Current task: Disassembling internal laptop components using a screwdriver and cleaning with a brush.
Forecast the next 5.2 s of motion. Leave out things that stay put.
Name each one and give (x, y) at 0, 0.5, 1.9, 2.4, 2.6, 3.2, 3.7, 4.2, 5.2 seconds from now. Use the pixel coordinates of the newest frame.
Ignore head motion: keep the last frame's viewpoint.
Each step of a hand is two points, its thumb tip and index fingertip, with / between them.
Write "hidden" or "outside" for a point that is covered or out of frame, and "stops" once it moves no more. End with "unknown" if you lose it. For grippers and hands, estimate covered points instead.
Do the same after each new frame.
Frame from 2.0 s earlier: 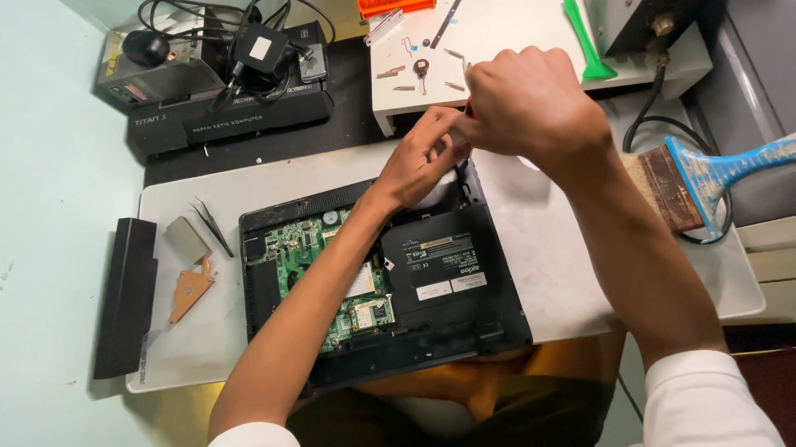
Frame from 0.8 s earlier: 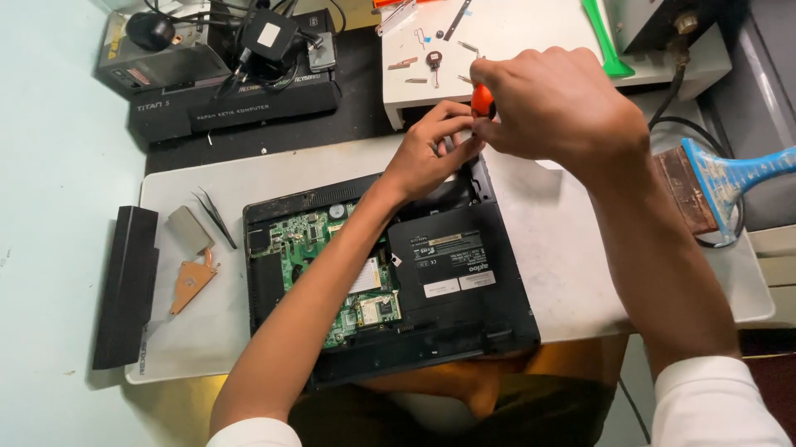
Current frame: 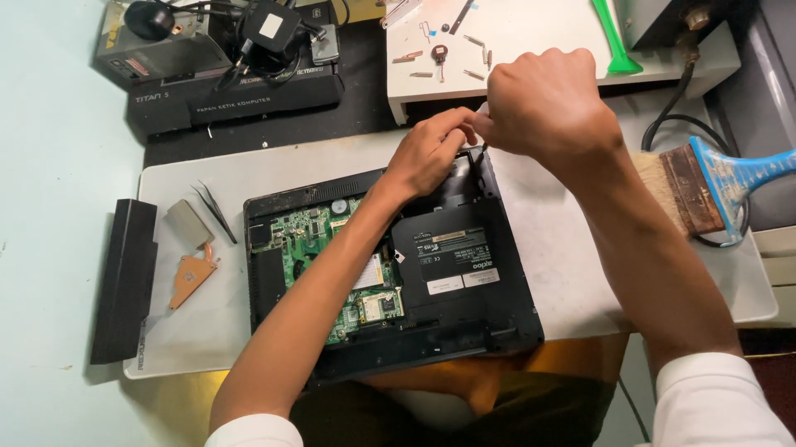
orange and black screwdriver: (485, 122) (484, 125) (479, 124) (518, 114) (534, 120) (524, 118) (521, 103) (523, 119) (511, 148)
copper heatsink with fins: (195, 257) (195, 257) (195, 257) (195, 257) (195, 257) (195, 257) (179, 242) (188, 218) (316, 191)
left hand: (460, 135)/(482, 133) (467, 130)/(475, 152) (462, 136)/(475, 153) (457, 134)/(470, 142) (485, 149)/(475, 137) (287, 290)/(278, 247) (209, 284)/(186, 263) (196, 251)/(185, 230) (283, 217)/(288, 205)
right hand: (471, 123)/(524, 115) (494, 130)/(514, 122) (488, 139)/(508, 120) (497, 125)/(505, 109) (519, 133)/(524, 112) (505, 126)/(509, 107) (505, 111)/(503, 96) (506, 128)/(505, 108) (485, 163)/(486, 140)

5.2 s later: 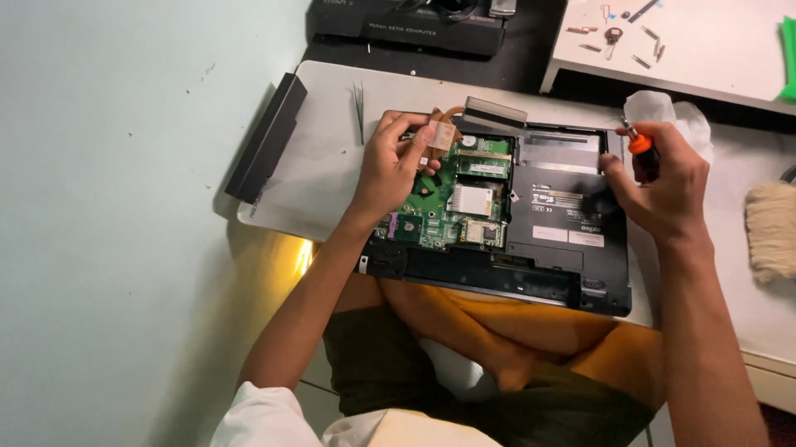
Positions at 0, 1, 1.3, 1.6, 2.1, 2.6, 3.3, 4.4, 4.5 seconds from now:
orange and black screwdriver: (642, 153) (624, 219) (681, 237) (684, 223) (694, 234) stops
copper heatsink with fins: (460, 124) (484, 117) (501, 98) (494, 66) (492, 84) (498, 66) (446, 66) (457, 45) (455, 54)
blue-handled paintbrush: (774, 231) (774, 231) (774, 231) (774, 231) outside outside (543, 20) (505, 67) (516, 56)
left hand: (429, 134)/(431, 127) (453, 108)/(462, 110) (465, 85)/(476, 92) (461, 56)/(471, 57) (459, 62)/(495, 65) (465, 50)/(487, 65) (425, 52)/(458, 56) (456, 49)/(458, 67) (459, 49)/(456, 66)
right hand: (617, 156)/(629, 134) (604, 208)/(599, 191) (649, 215)/(670, 193) (683, 237)/(707, 194) outside outside (546, 32)/outside (499, 75)/(494, 50) (510, 70)/(507, 39)

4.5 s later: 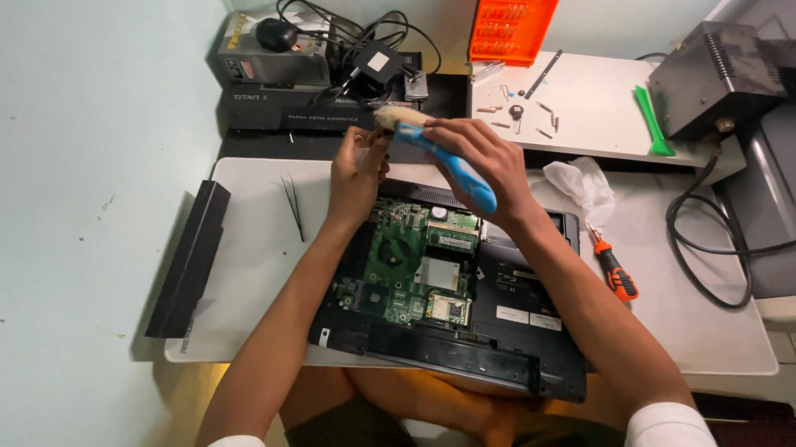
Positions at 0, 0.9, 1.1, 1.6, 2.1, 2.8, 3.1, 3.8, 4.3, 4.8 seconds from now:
copper heatsink with fins: (377, 139) (375, 145) (381, 140) (391, 137) (385, 134) (384, 137) (391, 134) (408, 154) (396, 143) (382, 139)
blue-handled paintbrush: (432, 147) (440, 132) (432, 145) (441, 129) (447, 132) (457, 132) (484, 111) (465, 129) (455, 128) (423, 151)
left hand: (380, 135)/(380, 149) (392, 145)/(389, 136) (386, 134)/(387, 125) (396, 142)/(397, 120) (391, 140)/(388, 116) (396, 144)/(393, 119) (396, 146)/(396, 120) (404, 155)/(405, 154) (388, 142)/(391, 144) (373, 133)/(378, 122)
right hand: (429, 154)/(421, 131) (438, 143)/(442, 115) (432, 156)/(431, 128) (441, 139)/(443, 114) (442, 143)/(445, 118) (450, 140)/(455, 115) (474, 119)/(482, 94) (457, 139)/(462, 116) (449, 140)/(451, 119) (420, 159)/(420, 139)

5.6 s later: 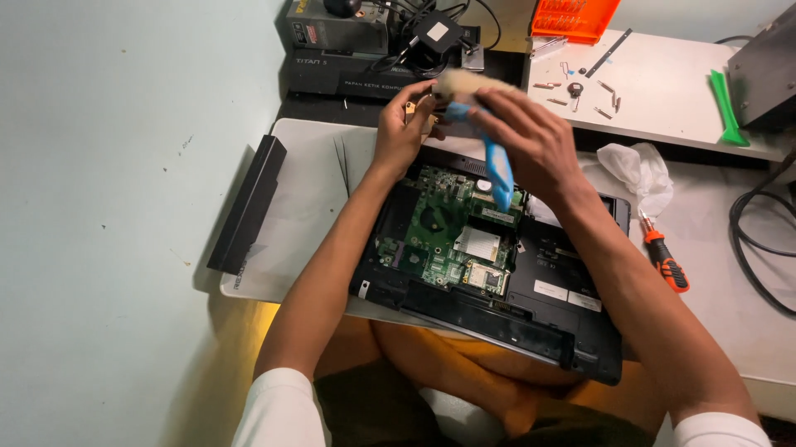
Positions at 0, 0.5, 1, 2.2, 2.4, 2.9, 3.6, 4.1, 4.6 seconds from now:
copper heatsink with fins: (425, 112) (426, 111) (442, 105) (440, 116) (447, 114) (450, 114) (440, 120) (450, 122) (441, 126)
blue-handled paintbrush: (479, 127) (472, 131) (504, 95) (504, 112) (513, 92) (539, 89) (536, 92) (545, 86) (518, 112)
left hand: (431, 104)/(438, 81) (434, 100)/(440, 85) (446, 111)/(451, 89) (456, 119)/(457, 107) (457, 121)/(457, 103) (457, 127)/(458, 107) (454, 126)/(455, 107) (457, 129)/(456, 117) (450, 133)/(449, 120)
right hand: (486, 122)/(471, 109) (478, 129)/(470, 107) (506, 104)/(505, 83) (496, 120)/(503, 91) (513, 108)/(519, 80) (522, 101)/(533, 76) (527, 101)/(536, 83) (533, 95)/(544, 76) (512, 123)/(514, 105)

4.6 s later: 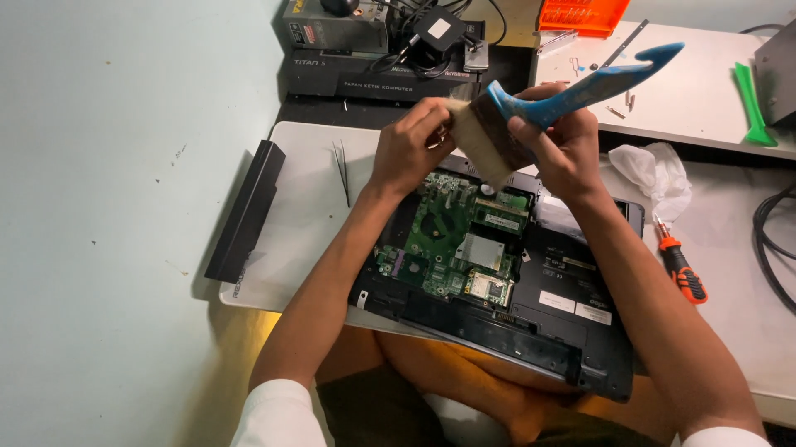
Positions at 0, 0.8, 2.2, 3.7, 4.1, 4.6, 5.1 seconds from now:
copper heatsink with fins: (444, 128) (437, 124) (435, 126) (427, 117) (423, 119) (439, 121) (442, 139)
blue-handled paintbrush: (522, 114) (506, 118) (532, 104) (767, 266) stops
left hand: (453, 134)/(452, 121) (442, 105)/(440, 100) (429, 104)/(435, 97) (413, 99)/(416, 91) (414, 97)/(418, 95) (427, 106)/(432, 101) (438, 120)/(451, 116)
right hand: (517, 125)/(519, 106) (492, 126)/(504, 91) (515, 114)/(533, 75) (615, 265)/(647, 231) (552, 240)/(557, 202) (540, 226)/(544, 186) (467, 140)/(471, 108)

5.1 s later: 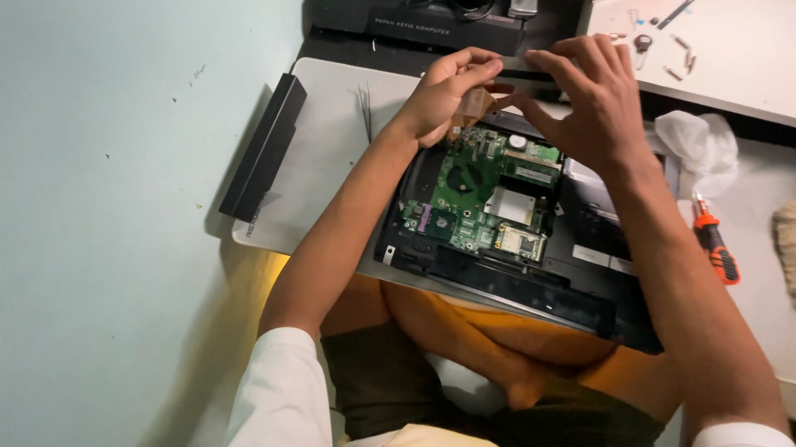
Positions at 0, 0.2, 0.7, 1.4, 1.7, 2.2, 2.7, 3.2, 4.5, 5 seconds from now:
copper heatsink with fins: (493, 89) (497, 104) (467, 157) (479, 173) (483, 162) (481, 105) (531, 72) (756, 31) (753, 25) (614, 78)
black laptop with exposed motherboard: (525, 226) (525, 226) (525, 226) (525, 226) (525, 226) (525, 226) (525, 226) (528, 225) (506, 239) (517, 228)
left hand: (493, 66)/(504, 64) (500, 78)/(513, 76) (453, 39)/(472, 50) (485, 76)/(491, 93) (495, 150)/(505, 117) (488, 93)/(490, 67) (486, 70)/(481, 76) (471, 160)/(468, 130) (566, 224)/(542, 113) (531, 213)/(528, 111)
right hand: (520, 92)/(532, 55) (524, 104)/(535, 69) (496, 161)/(502, 136) (502, 159)/(489, 134) (499, 147)/(492, 119) (493, 142)/(498, 122) (561, 100)/(575, 99) (764, 32)/(775, 35) (758, 53)/(768, 58) (633, 112)/(629, 109)

